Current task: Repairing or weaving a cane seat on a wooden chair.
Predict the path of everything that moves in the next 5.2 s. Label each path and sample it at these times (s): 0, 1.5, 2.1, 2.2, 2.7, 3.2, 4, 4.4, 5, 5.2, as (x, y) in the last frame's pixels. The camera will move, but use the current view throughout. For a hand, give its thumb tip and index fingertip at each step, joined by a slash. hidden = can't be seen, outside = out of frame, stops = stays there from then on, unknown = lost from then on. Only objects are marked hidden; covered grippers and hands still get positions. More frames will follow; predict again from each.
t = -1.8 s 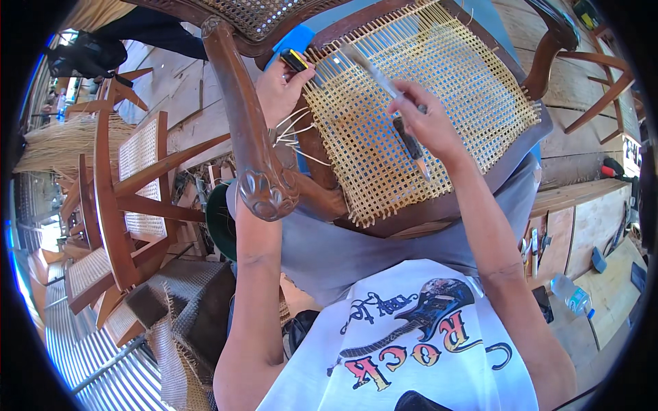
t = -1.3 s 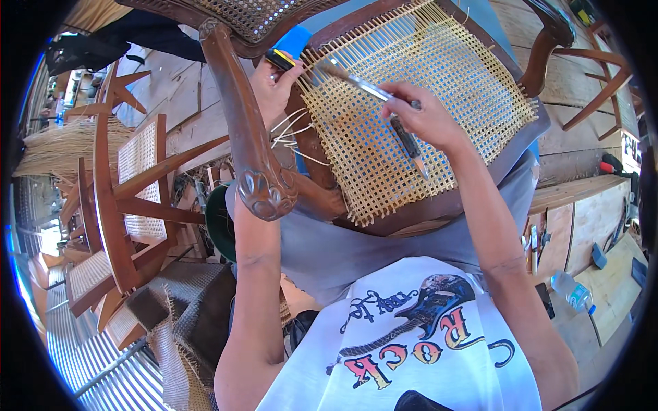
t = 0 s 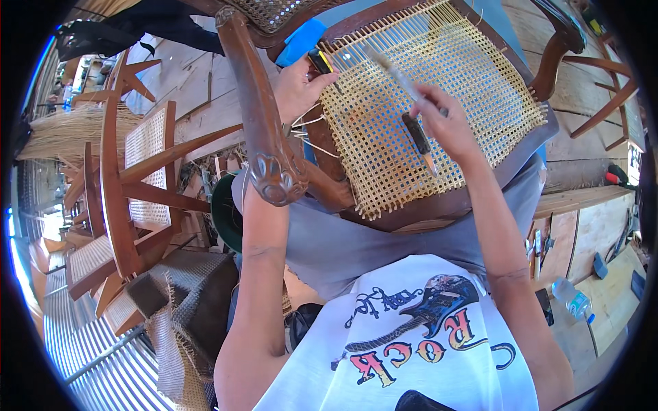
metal-handled hammer: (404, 82) (394, 114) (418, 78) (416, 88) (377, 136) (360, 133) (354, 123) (347, 126) (351, 127) (361, 134)
black and yellow screwdriver: (325, 68) (334, 78) (287, 57) (300, 60) (307, 69) (315, 71) (303, 64) (300, 65) (306, 66) (292, 63)
left hand: (332, 77)/(329, 67) (346, 85)/(338, 69) (308, 62)/(298, 58) (313, 66)/(304, 61) (321, 74)/(316, 69) (327, 77)/(322, 65) (319, 67)/(312, 60) (315, 65)/(308, 59) (317, 66)/(311, 61) (308, 63)/(302, 59)
right hand: (417, 107)/(407, 93) (437, 119)/(427, 103) (441, 105)/(432, 88) (438, 108)/(430, 92) (404, 153)/(391, 137) (385, 149)/(376, 133) (379, 143)/(370, 126) (369, 147)/(358, 133) (370, 144)/(358, 131) (387, 149)/(376, 134)

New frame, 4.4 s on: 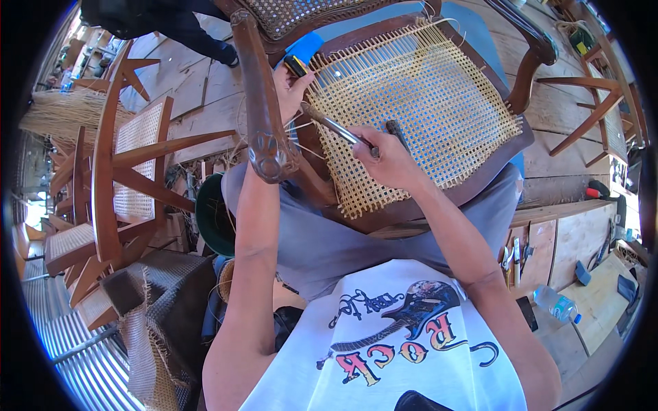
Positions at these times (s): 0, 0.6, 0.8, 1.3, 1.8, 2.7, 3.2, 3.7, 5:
metal-handled hammer: (338, 128) (342, 130) (350, 137) (372, 88) (391, 87) (392, 93) (391, 104) (378, 123) (397, 104)
black and yellow screwdriver: (301, 71) (306, 72) (294, 68) (302, 67) (307, 70) (319, 80) (323, 80) (325, 84) (316, 76)
left hand: (315, 72)/(309, 66) (316, 73)/(311, 68) (308, 70)/(303, 66) (314, 70)/(309, 64) (316, 75)/(313, 68) (328, 86)/(324, 77) (331, 89)/(327, 80) (332, 92)/(329, 83) (327, 82)/(324, 74)
right hand: (357, 149)/(348, 136) (358, 146)/(348, 134) (373, 150)/(364, 137) (383, 107)/(377, 99) (400, 105)/(394, 95) (407, 111)/(403, 98) (408, 121)/(405, 106) (404, 134)/(397, 124) (419, 125)/(411, 111)

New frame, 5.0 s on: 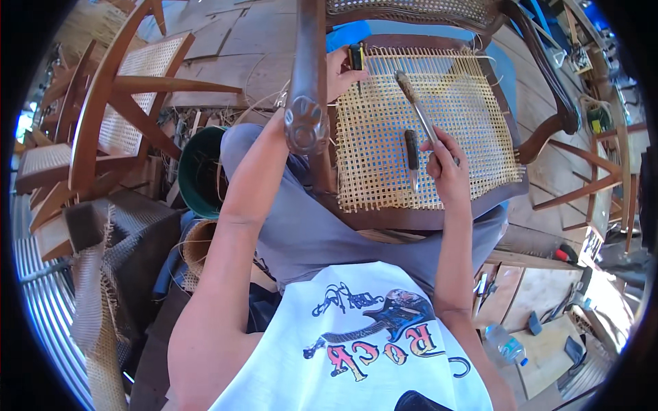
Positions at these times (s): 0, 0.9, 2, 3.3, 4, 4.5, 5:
metal-handled hammer: (424, 118) (433, 127) (388, 148) (426, 134) (449, 130) (426, 119) (425, 108)
black and yellow screwdriver: (358, 64) (370, 69) (361, 70) (366, 81) (333, 48) (357, 58) (359, 53)
left hand: (367, 73)/(365, 64) (379, 80)/(371, 65) (369, 79)/(362, 64) (370, 92)/(370, 82) (344, 51)/(340, 47) (363, 66)/(360, 57) (365, 62)/(363, 53)
right hand: (438, 144)/(433, 129) (445, 154)/(442, 138) (409, 174)/(403, 157) (427, 159)/(427, 145) (448, 161)/(448, 144) (437, 143)/(431, 128) (432, 131)/(427, 119)

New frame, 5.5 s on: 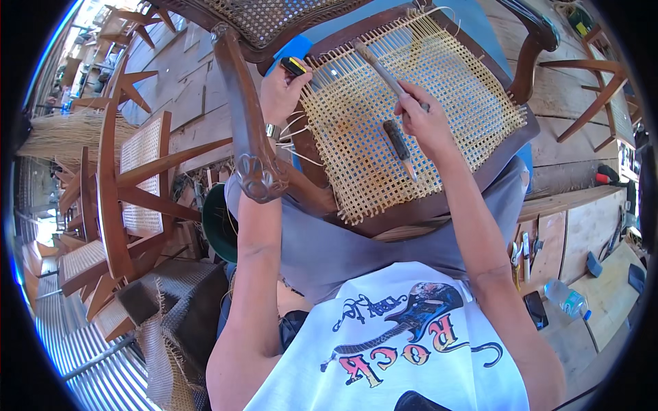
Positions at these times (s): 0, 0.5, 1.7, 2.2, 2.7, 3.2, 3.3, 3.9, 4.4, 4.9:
metal-handled hammer: (389, 79) (395, 87) (382, 95) (396, 100) (374, 109) (378, 91) (370, 107) (377, 111) (331, 138) (335, 122)
black and yellow screwdriver: (299, 70) (288, 75) (306, 73) (302, 70) (313, 73) (312, 70) (314, 68) (293, 76) (288, 75) (294, 79)
left hand: (309, 74)/(305, 67) (300, 79)/(296, 71) (316, 80)/(312, 69) (315, 76)/(310, 68) (319, 78)/(311, 65) (319, 75)/(309, 68) (323, 71)/(314, 64) (304, 78)/(297, 67) (298, 78)/(292, 73) (303, 82)/(297, 75)
right hand: (398, 98)/(393, 87) (407, 107)/(401, 95) (401, 113)/(395, 101) (413, 118)/(404, 108) (397, 122)/(390, 111) (393, 113)/(387, 103) (391, 120)/(385, 109) (393, 132)/(389, 118) (353, 155)/(346, 141) (356, 147)/(351, 134)

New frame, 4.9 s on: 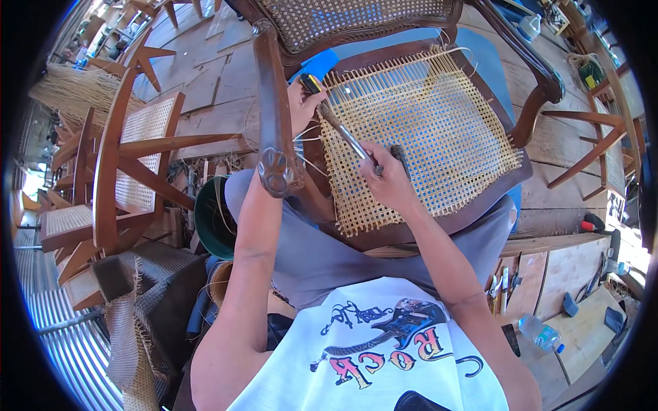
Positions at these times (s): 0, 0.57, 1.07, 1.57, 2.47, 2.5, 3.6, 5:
metal-handled hammer: (347, 137) (409, 138) (397, 116) (384, 134) (402, 121) (406, 122) (404, 137) (414, 126)
black and yellow screwdriver: (316, 88) (314, 82) (331, 86) (329, 89) (327, 87) (328, 87) (336, 92) (342, 91)
left hand: (324, 93)/(320, 86) (324, 87)/(322, 82) (339, 94)/(335, 85) (337, 96)/(335, 87) (336, 95)/(333, 86) (337, 95)/(335, 86) (344, 104)/(342, 96) (347, 101)/(342, 91)
right hand: (363, 164)/(360, 151) (421, 160)/(419, 149) (408, 136)/(404, 126) (405, 149)/(397, 138) (411, 142)/(406, 132) (415, 141)/(409, 131) (423, 156)/(415, 144) (428, 148)/(424, 135)

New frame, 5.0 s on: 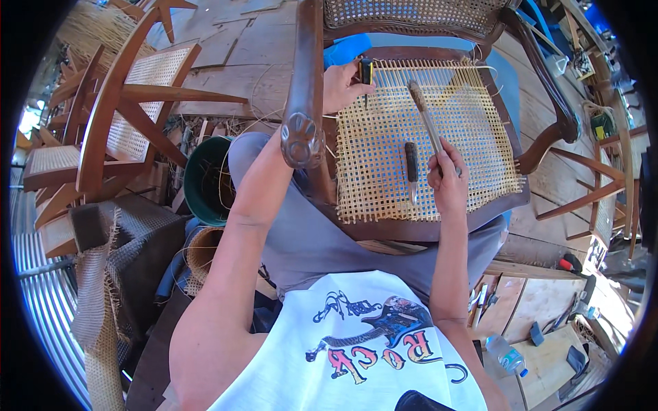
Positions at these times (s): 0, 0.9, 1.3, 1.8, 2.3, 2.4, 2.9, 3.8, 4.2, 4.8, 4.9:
metal-handled hammer: (430, 128) (384, 156) (371, 160) (429, 172) (423, 153) (421, 149) (415, 153) (470, 158) (551, 196) (556, 221) (542, 227)
black and yellow screwdriver: (367, 77) (358, 81) (361, 86) (367, 94) (359, 83) (359, 87) (361, 91) (324, 68) (267, 80) (324, 58) (338, 45)
left hand: (369, 88)/(366, 78) (364, 90)/(363, 79) (366, 95)/(366, 83) (372, 107)/(369, 93) (364, 94)/(364, 86) (362, 96)/(362, 87) (367, 102)/(368, 92) (339, 81)/(335, 74) (279, 80)/(277, 74) (333, 51)/(326, 44) (345, 47)/(340, 41)
right hand: (440, 152)/(438, 139) (402, 179)/(397, 165) (391, 182)/(385, 168) (439, 201)/(437, 186) (432, 175)/(427, 163) (431, 173)/(428, 160) (423, 177)/(421, 165) (476, 201)/(487, 182) (539, 193)/(542, 187) (535, 239)/(547, 232) (524, 252)/(534, 239)

